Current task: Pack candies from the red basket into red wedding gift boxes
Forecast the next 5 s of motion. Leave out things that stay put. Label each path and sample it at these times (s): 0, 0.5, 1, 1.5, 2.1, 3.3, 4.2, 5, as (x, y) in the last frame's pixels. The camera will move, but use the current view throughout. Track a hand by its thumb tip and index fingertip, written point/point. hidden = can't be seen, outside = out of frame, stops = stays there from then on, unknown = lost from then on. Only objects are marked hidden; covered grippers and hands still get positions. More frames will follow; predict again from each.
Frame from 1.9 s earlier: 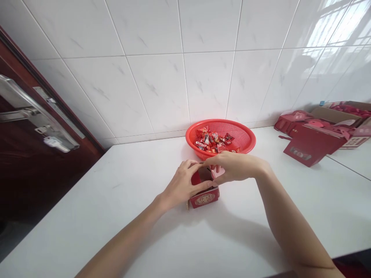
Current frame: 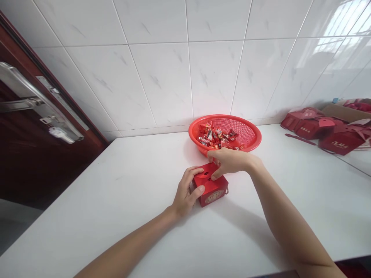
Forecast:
small red gift box with gold cord handles: (210, 186) (210, 186) (210, 186) (210, 186) (207, 186) (208, 187) (206, 189) (225, 189)
left hand: (204, 184)/(205, 172) (203, 185)/(208, 179) (203, 186)/(208, 179) (199, 185)/(207, 179) (194, 185)/(204, 180) (197, 183)/(203, 175) (182, 172)/(185, 163) (230, 150)/(236, 140)
right hand: (211, 180)/(215, 166) (212, 184)/(213, 166) (216, 178)/(215, 168) (218, 178)/(218, 169) (214, 180)/(218, 176) (203, 175)/(199, 172) (206, 168)/(208, 162) (219, 159)/(216, 148)

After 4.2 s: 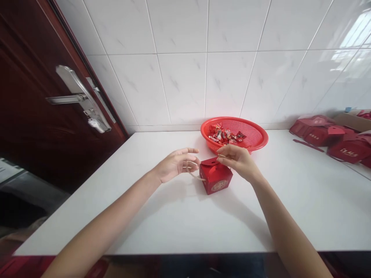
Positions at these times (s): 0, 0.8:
small red gift box with gold cord handles: (216, 176) (232, 174)
left hand: (197, 160)/(199, 154) (239, 141)/(245, 135)
right hand: (217, 158)/(218, 155) (229, 150)/(226, 141)

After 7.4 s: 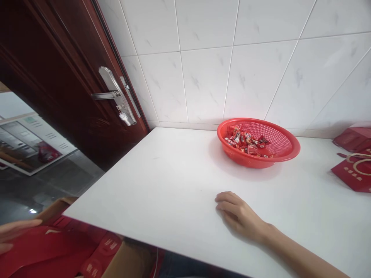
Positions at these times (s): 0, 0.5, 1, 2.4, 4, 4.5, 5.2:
tall red gift box with oval window: (43, 249) (85, 208) (119, 176) (227, 169) (225, 172) (223, 174) (224, 176)
right hand: (224, 210)/(216, 213) (224, 209)/(216, 213) (224, 209)/(216, 208) (234, 181)/(236, 165) (237, 182)/(237, 164) (267, 154)/(265, 149) (229, 149)/(224, 136)

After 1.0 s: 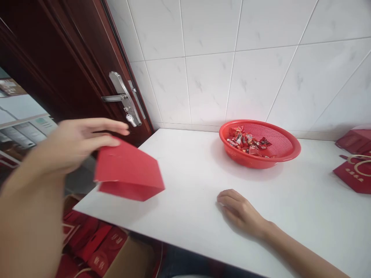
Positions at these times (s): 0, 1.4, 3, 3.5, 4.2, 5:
tall red gift box with oval window: (129, 171) (229, 168) (227, 170) (225, 173) stops
left hand: (123, 134)/(126, 130) (229, 142)/(227, 144) (214, 140)/(219, 145) (218, 157)/(217, 162) (219, 157)/(217, 163) (219, 161)/(219, 164)
right hand: (226, 206)/(218, 205) (236, 180)/(238, 164) (238, 180)/(239, 164) (268, 154)/(266, 149) (231, 149)/(226, 137) unknown

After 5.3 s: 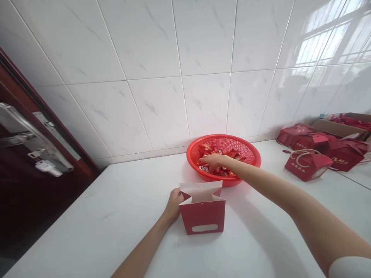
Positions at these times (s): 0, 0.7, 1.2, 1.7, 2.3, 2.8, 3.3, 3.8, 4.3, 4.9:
right hand: (210, 173)/(199, 164) (207, 175)/(207, 169) (204, 159)/(206, 157) (202, 153)/(207, 156) (203, 158)/(206, 156) (205, 153)/(206, 153) (205, 155)/(205, 155) (204, 166)/(206, 165) (211, 154)/(211, 151) (218, 164)/(217, 161)

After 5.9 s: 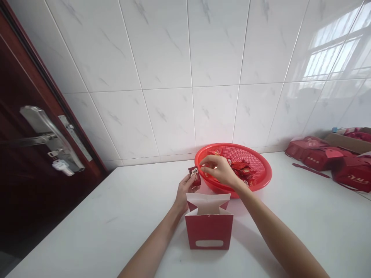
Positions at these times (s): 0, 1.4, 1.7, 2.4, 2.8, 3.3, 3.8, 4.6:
handful of red wrapped candies: (195, 176) (195, 186) (194, 185) stops
left hand: (197, 174)/(197, 178) (199, 184)/(199, 185) unknown
right hand: (203, 169)/(200, 169) (214, 174)/(211, 167) (215, 172)/(213, 167) (190, 183)/(190, 177) (195, 158)/(194, 157) (227, 188)/(213, 179) (218, 170)/(213, 166) (223, 164)/(216, 160)

